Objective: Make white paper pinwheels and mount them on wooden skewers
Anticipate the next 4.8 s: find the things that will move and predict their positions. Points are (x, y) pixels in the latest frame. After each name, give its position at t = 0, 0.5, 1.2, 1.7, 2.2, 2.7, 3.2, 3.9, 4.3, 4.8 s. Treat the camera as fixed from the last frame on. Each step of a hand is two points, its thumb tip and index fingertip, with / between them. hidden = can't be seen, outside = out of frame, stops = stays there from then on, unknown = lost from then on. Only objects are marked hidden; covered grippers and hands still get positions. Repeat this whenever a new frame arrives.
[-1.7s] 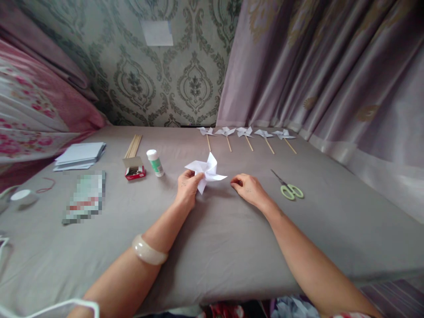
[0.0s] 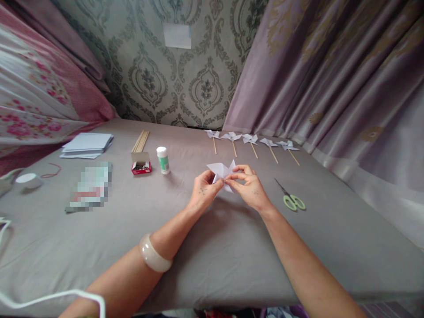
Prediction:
white paper pinwheel: (223, 176) (223, 176) (224, 176) (224, 179) (223, 180) (223, 181) (225, 178) (227, 177) (227, 182) (226, 185)
left hand: (228, 180)/(224, 177) (228, 181)/(225, 178) (226, 182)/(228, 177) (223, 186)/(225, 186) (224, 186)/(225, 186) (226, 184)/(225, 186) (229, 181)/(228, 177) (229, 181)/(228, 178) (228, 183)/(223, 184) (229, 186)/(226, 185)
right hand: (225, 179)/(225, 180) (225, 178)/(225, 180) (225, 179)/(224, 181) (224, 182)/(223, 184) (222, 183)/(223, 185) (223, 182)/(222, 184) (225, 181)/(224, 180) (228, 178)/(233, 168) (227, 182)/(227, 180) (225, 184)/(226, 184)

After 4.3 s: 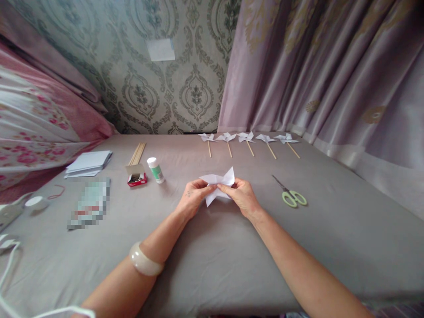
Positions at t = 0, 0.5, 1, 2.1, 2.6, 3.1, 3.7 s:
white paper pinwheel: (218, 185) (218, 189) (215, 188) (217, 189) (217, 190) (217, 187) (242, 168)
left hand: (218, 186)/(215, 187) (219, 189)/(218, 188) (218, 185)/(216, 185) (130, 163)/(128, 163) unknown
right hand: (217, 185)/(219, 183) (216, 188)/(219, 187) (218, 185)/(219, 183) (213, 189)/(216, 188) (214, 188)/(214, 190) (216, 186)/(217, 186) (239, 171)/(240, 169)

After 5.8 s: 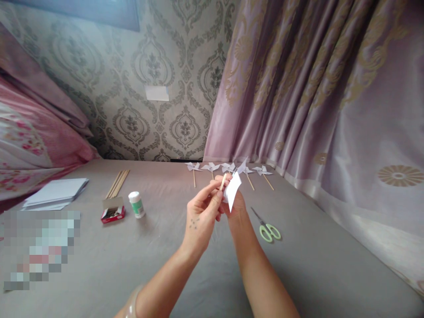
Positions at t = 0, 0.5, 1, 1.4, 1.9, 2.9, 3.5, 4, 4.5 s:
white paper pinwheel: (235, 185) (232, 185) (232, 185) (231, 185) (215, 176) (208, 186) (203, 187) (203, 187) (220, 183)
wooden skewer: (221, 190) (221, 189) (221, 190) (221, 191) (203, 213) (199, 219) (196, 218) (197, 217) (210, 203)
left hand: (225, 193)/(224, 183) (225, 193)/(225, 184) (226, 194)/(225, 184) (226, 194)/(226, 185) (215, 190)/(212, 192) (209, 197)/(207, 198) (204, 192)/(201, 192) (204, 193)/(202, 192) (210, 221)/(209, 223)

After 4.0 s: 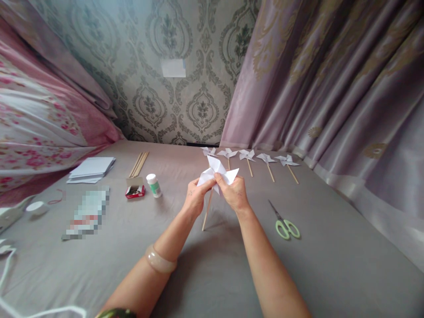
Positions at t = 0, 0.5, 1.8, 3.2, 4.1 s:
white paper pinwheel: (217, 175) (236, 171) (219, 166) (226, 168) (209, 160)
wooden skewer: (209, 205) (224, 191) (209, 190) (212, 191) (207, 184)
small metal thumbtack: hidden hidden (219, 166) (226, 169) (209, 159)
left hand: (218, 181)/(215, 180) (222, 210)/(221, 210) (207, 206)/(207, 206) (208, 207)/(207, 207) (211, 207)/(210, 205)
right hand: (215, 174)/(216, 179) (236, 169)/(235, 170) (231, 194)/(220, 193) (234, 203)/(223, 199) (206, 195)/(208, 201)

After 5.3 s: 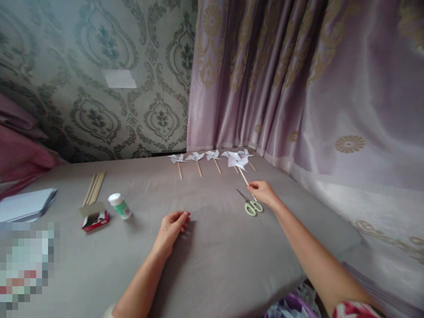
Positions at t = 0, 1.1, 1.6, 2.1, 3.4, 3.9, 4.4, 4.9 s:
white paper pinwheel: (236, 160) (155, 157) (244, 155) (270, 169) stops
wooden skewer: (246, 180) (161, 171) (248, 172) (276, 181) stops
left hand: (191, 212)/(191, 216) (180, 207)/(183, 212) (184, 207)/(184, 210) (187, 209)/(185, 210) stops
right hand: (248, 187)/(245, 187) (163, 181)/(163, 178) (250, 180)/(248, 179) (279, 191)/(278, 189) (281, 188)/(279, 188) (280, 185)/(278, 185) (280, 186)/(279, 185) (283, 189)/(281, 188)

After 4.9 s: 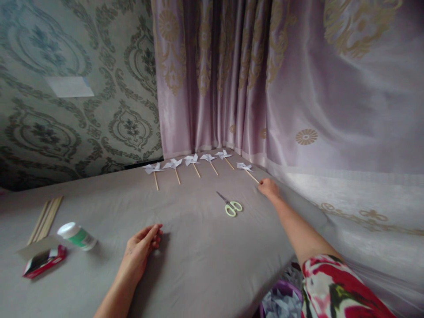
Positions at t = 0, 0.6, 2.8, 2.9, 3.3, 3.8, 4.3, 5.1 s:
right hand: (260, 186)/(259, 185) (253, 182)/(255, 180) (193, 224)/(197, 223) stops

